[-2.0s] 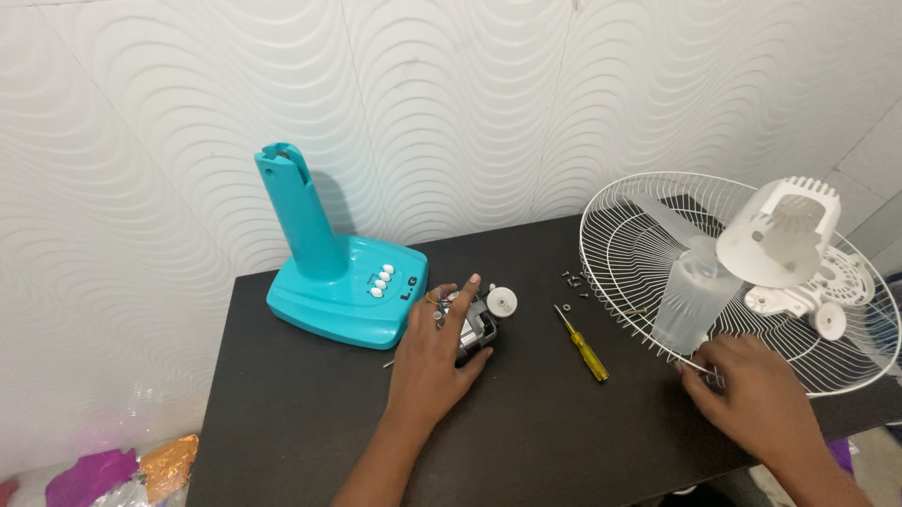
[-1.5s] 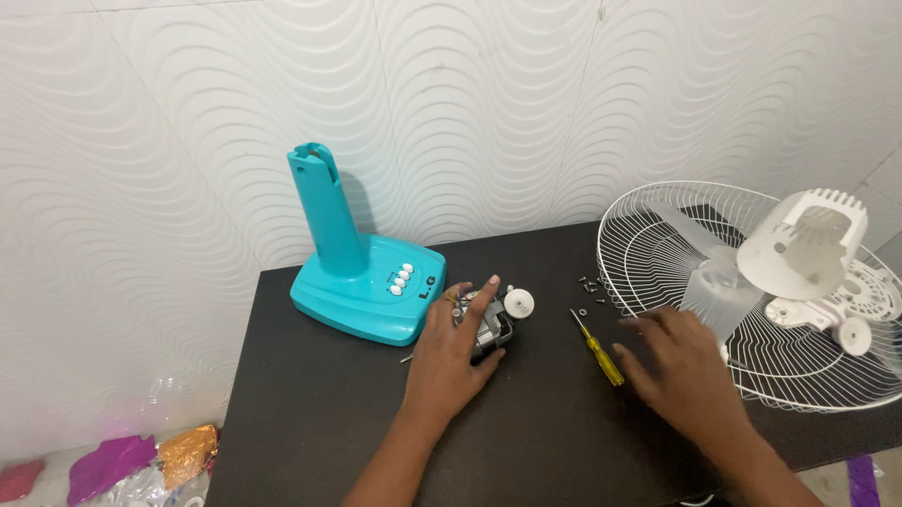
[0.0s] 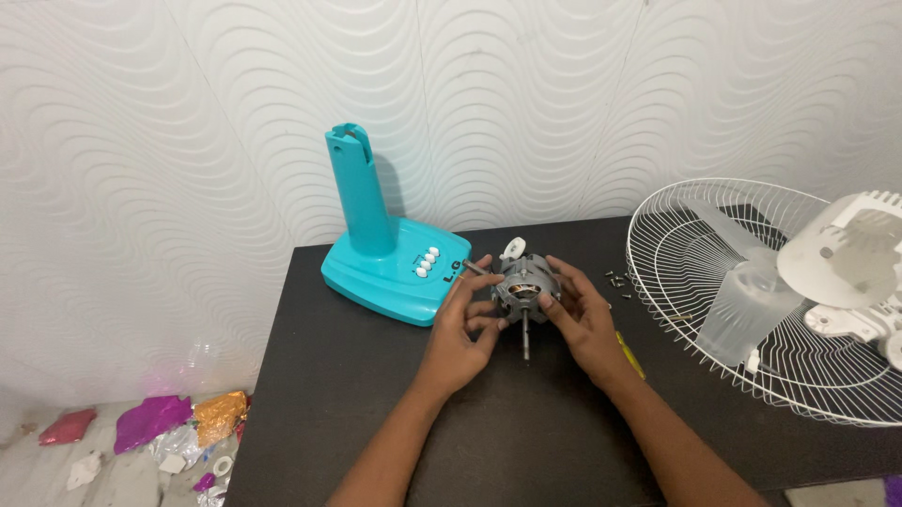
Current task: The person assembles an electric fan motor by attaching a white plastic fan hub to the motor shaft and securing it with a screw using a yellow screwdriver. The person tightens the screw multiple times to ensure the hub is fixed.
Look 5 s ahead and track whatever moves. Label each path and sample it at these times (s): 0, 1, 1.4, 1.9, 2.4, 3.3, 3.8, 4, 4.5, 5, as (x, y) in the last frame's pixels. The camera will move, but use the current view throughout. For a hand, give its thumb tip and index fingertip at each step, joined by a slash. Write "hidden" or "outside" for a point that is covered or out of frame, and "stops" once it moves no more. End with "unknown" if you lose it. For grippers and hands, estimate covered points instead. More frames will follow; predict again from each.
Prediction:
grey metal fan motor: (524, 286) (526, 308) (527, 306) (523, 306) (522, 306) (518, 308) (520, 308) (519, 310) (512, 309) (512, 311)
white perforated round hub plate: (889, 315) (889, 315) (889, 315) (889, 315) (889, 315) (889, 315) (889, 315) outside outside outside
left hand: (498, 324)/(503, 276) (534, 351)/(529, 274) (522, 341)/(524, 279) (524, 342)/(522, 280) (525, 344)/(520, 280) (527, 346)/(510, 277) (523, 346)/(511, 278) (523, 345)/(513, 279) (518, 347)/(507, 278) (522, 351)/(505, 280)
right hand: (541, 297)/(547, 262) (550, 292)/(541, 275) (548, 294)/(539, 275) (546, 297)/(538, 279) (544, 300)/(536, 278) (829, 308)/(842, 309) outside outside (873, 316)/(889, 293) outside

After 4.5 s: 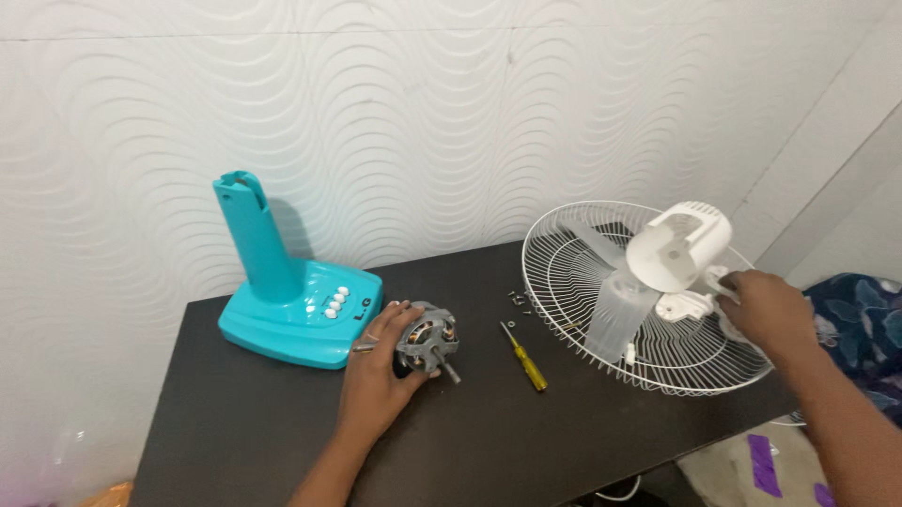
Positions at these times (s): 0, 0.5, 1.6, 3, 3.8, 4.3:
grey metal fan motor: (426, 338) (423, 341) (416, 333) (409, 331) (387, 335) (402, 324)
white perforated round hub plate: (724, 287) (793, 235) (463, 372) (443, 341) (400, 339) (438, 282)
left hand: (436, 375)/(418, 309) (439, 378)/(415, 311) (437, 365)/(409, 300) (443, 362)/(385, 284) (444, 357)/(365, 283) (436, 357)/(389, 293)
right hand: (721, 303)/(729, 283) (832, 243)/(824, 241) (486, 374)/(502, 341) (505, 338)/(506, 306) (440, 349)/(435, 318) (512, 300)/(521, 277)

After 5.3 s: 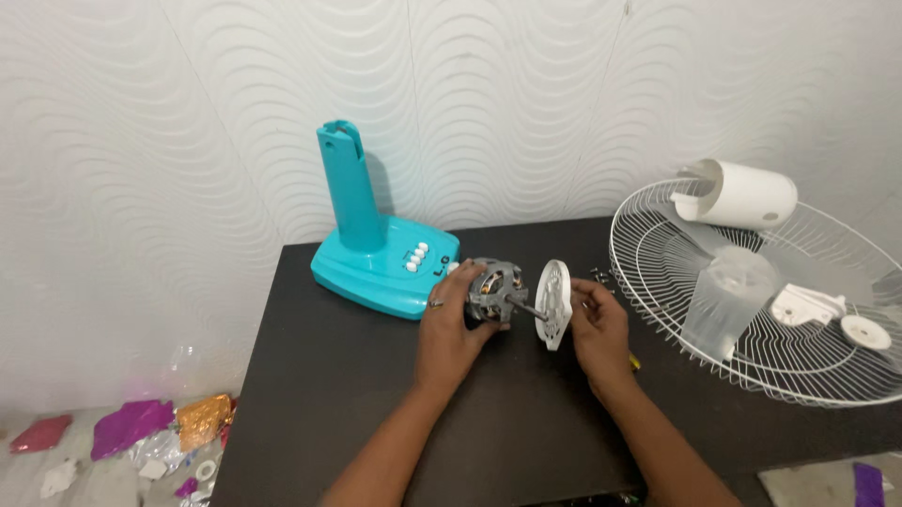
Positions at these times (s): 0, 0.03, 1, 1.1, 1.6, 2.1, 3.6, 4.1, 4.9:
white perforated round hub plate: (554, 304) (554, 303) (565, 297) (571, 300) (578, 306) (570, 300) (540, 295) (534, 301) (522, 305)
left hand: (505, 323)/(479, 264) (505, 325)/(482, 266) (535, 348)/(536, 304) (532, 311)/(535, 259) (510, 317)/(507, 267) (527, 300)/(493, 262) (523, 325)/(506, 266) (517, 322)/(505, 271) (516, 311)/(497, 260)
right hand: (567, 295)/(563, 284) (568, 295)/(563, 284) (581, 284)/(568, 284) (587, 288)/(573, 286) (593, 292)/(576, 293) (582, 292)/(574, 288) (542, 316)/(558, 273) (518, 342)/(540, 280) (505, 358)/(524, 279)

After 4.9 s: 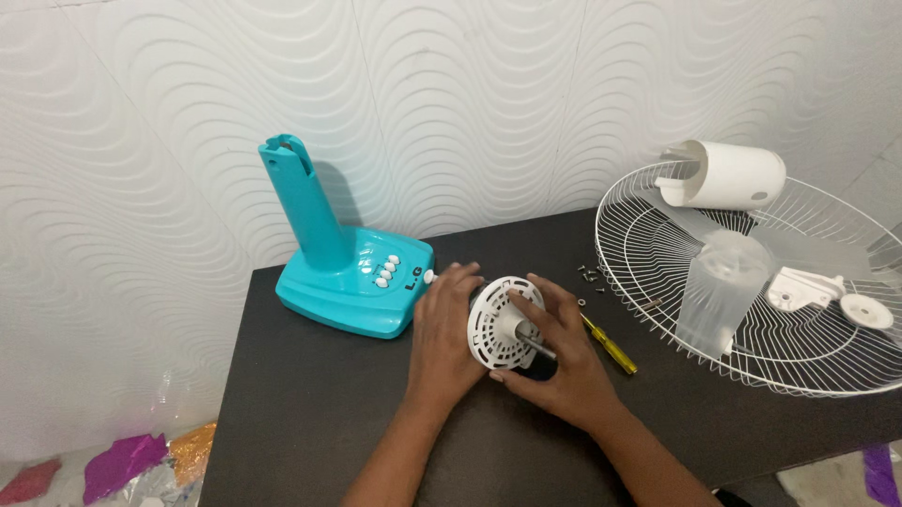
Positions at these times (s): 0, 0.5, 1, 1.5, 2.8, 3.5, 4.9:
white perforated round hub plate: (507, 324) (506, 312) (470, 291) (473, 299) (465, 297) (468, 297) (478, 307)
white wire fan grille: (753, 277) (753, 277) (753, 277) (753, 277) (764, 287) (726, 283) (726, 283)
left hand: (503, 330)/(477, 278) (514, 339)/(480, 274) (504, 332)/(422, 247) (505, 340)/(430, 247) (489, 323)/(403, 250) (491, 323)/(407, 248) (494, 322)/(424, 245)
right hand: (495, 382)/(507, 297) (498, 371)/(515, 298) (495, 345)/(479, 283) (509, 354)/(482, 291) (618, 289)/(617, 274) (606, 314)/(589, 299) (543, 339)/(533, 329)

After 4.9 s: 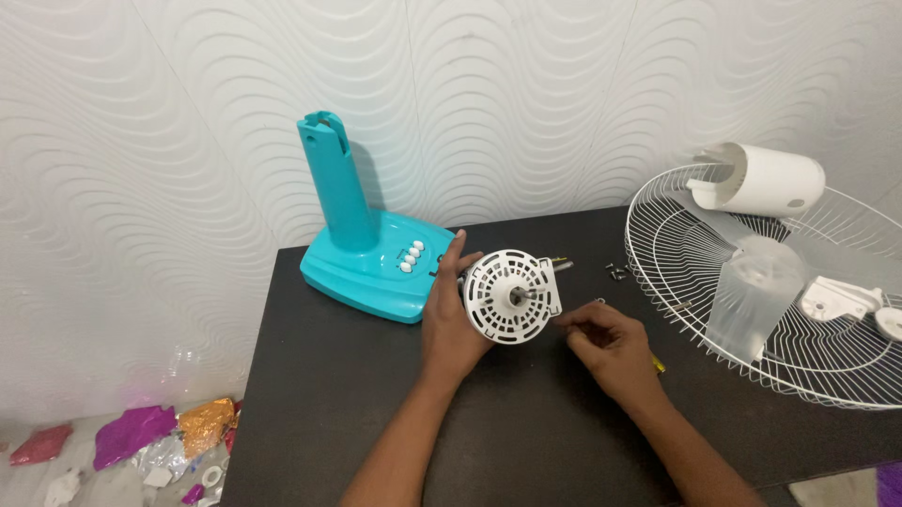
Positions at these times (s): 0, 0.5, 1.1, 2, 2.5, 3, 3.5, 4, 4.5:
white perforated round hub plate: (509, 296) (518, 296) (535, 289) (531, 287) (531, 287) (528, 293) (526, 294) (528, 296) (533, 289)
left hand: (523, 312)/(458, 230) (527, 310)/(478, 233) (535, 328)/(499, 242) (536, 327)/(504, 245) (532, 327)/(505, 247) (531, 321)/(504, 245) (529, 320)/(502, 246) (532, 326)/(505, 249) (535, 329)/(507, 252)
right hand: (569, 332)/(559, 322) (556, 316)/(556, 321) (575, 301)/(568, 306) (574, 303)/(563, 312) (580, 298)/(568, 307) (574, 301)/(563, 314) (571, 305)/(560, 315) (574, 305)/(560, 313) (578, 301)/(568, 311)

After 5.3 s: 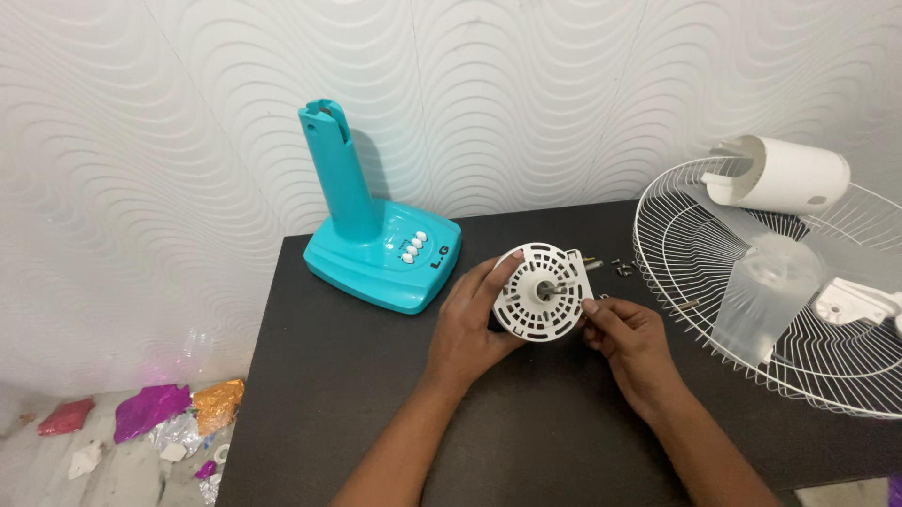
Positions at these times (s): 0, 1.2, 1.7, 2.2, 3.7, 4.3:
grey metal fan motor: hidden hidden (489, 304) (516, 306) (493, 309) (493, 318)
white perforated round hub plate: (540, 292) (536, 294) (534, 300) (552, 314) (542, 308) (542, 307)
left hand: (543, 331)/(519, 253) (537, 326)/(516, 258) (538, 328)/(489, 248) (546, 345)/(517, 256) (544, 345)/(506, 255) (544, 350)/(519, 256)
right hand: (586, 304)/(579, 316) (585, 308)/(578, 306) (537, 367)/(567, 264) (537, 375)/(573, 271) (527, 369)/(544, 267) (531, 372)/(542, 262)

